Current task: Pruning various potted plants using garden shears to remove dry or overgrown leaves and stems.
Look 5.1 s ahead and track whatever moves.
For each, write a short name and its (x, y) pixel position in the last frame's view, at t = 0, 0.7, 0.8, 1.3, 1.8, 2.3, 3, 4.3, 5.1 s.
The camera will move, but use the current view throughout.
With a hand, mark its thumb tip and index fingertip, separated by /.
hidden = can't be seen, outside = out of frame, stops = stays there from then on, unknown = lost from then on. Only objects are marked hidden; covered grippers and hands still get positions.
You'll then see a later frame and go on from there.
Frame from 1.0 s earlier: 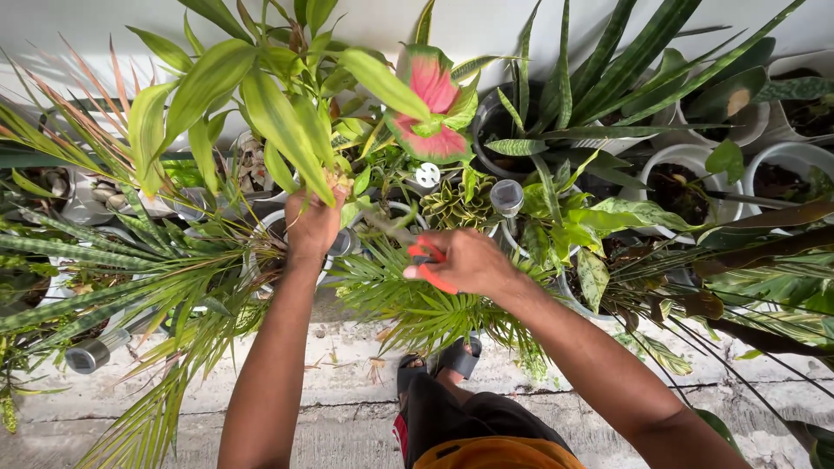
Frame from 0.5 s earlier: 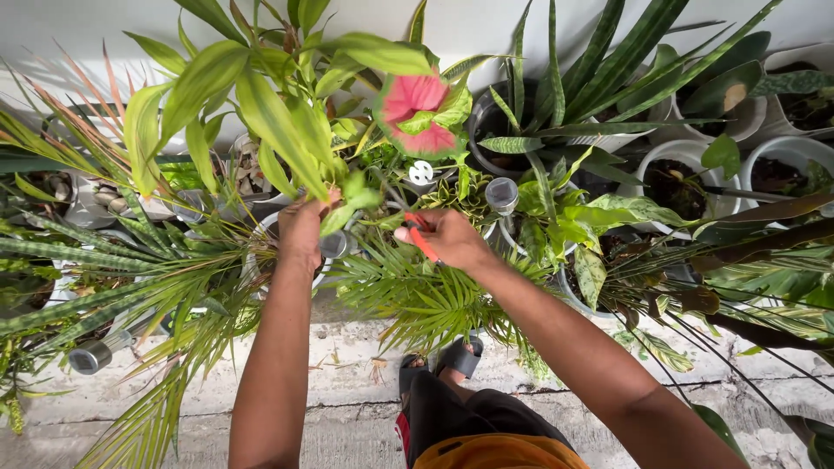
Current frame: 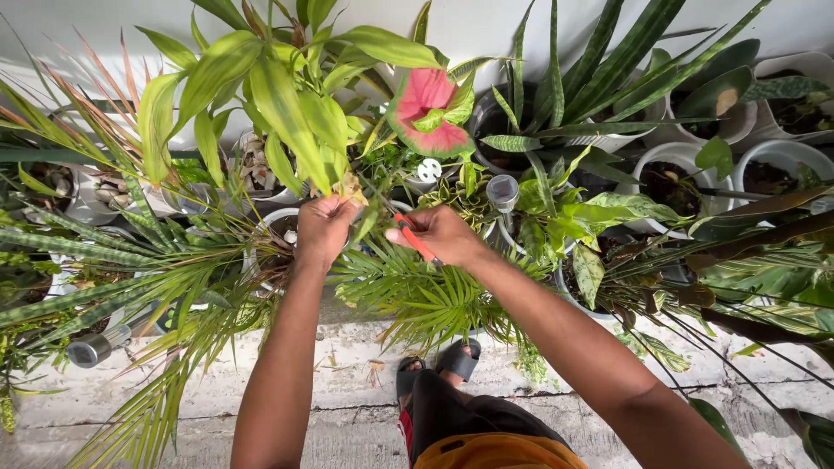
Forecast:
orange-handled garden shears: (407, 229) (415, 231) (415, 232) (420, 233) (416, 236) (409, 279) (318, 352) (324, 384) (359, 384)
dry yellow-brown leaf tip: (349, 190) (356, 192) (357, 189) (366, 192) (362, 190) (337, 298) (279, 364) hidden hidden
left hand: (359, 203)/(363, 198) (361, 199)/(363, 193) (360, 196)/(358, 192) (370, 198)/(366, 192) (368, 198)/(364, 190) (343, 319)/(343, 314) (294, 379)/(268, 353) (190, 367)/(192, 344) (234, 367)/(232, 353)
right hand: (392, 239)/(396, 227) (406, 263)/(428, 226) (408, 265)/(429, 225) (412, 268)/(434, 223) (418, 256)/(426, 226) (403, 308)/(419, 272) (306, 380)/(328, 341) (313, 416)/(334, 376) (358, 408)/(371, 380)

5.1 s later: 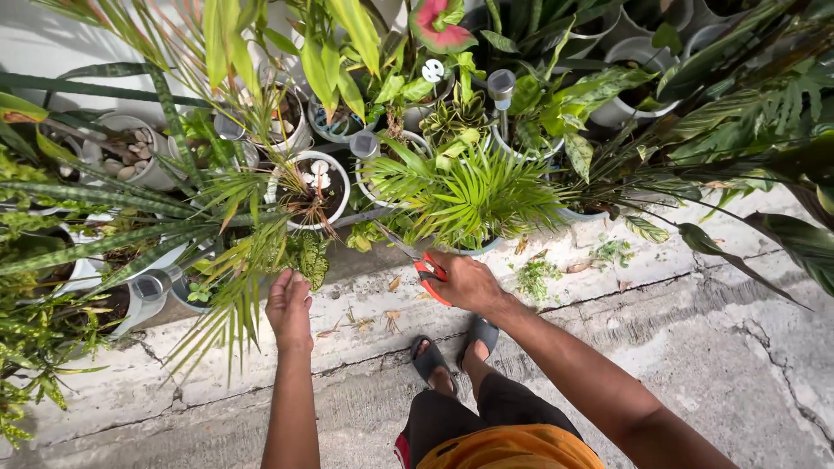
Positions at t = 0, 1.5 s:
orange-handled garden shears: (422, 264) (514, 225)
left hand: (298, 277)/(290, 270) (344, 288)/(312, 280)
right hand: (425, 283)/(431, 262) (510, 217)/(521, 216)

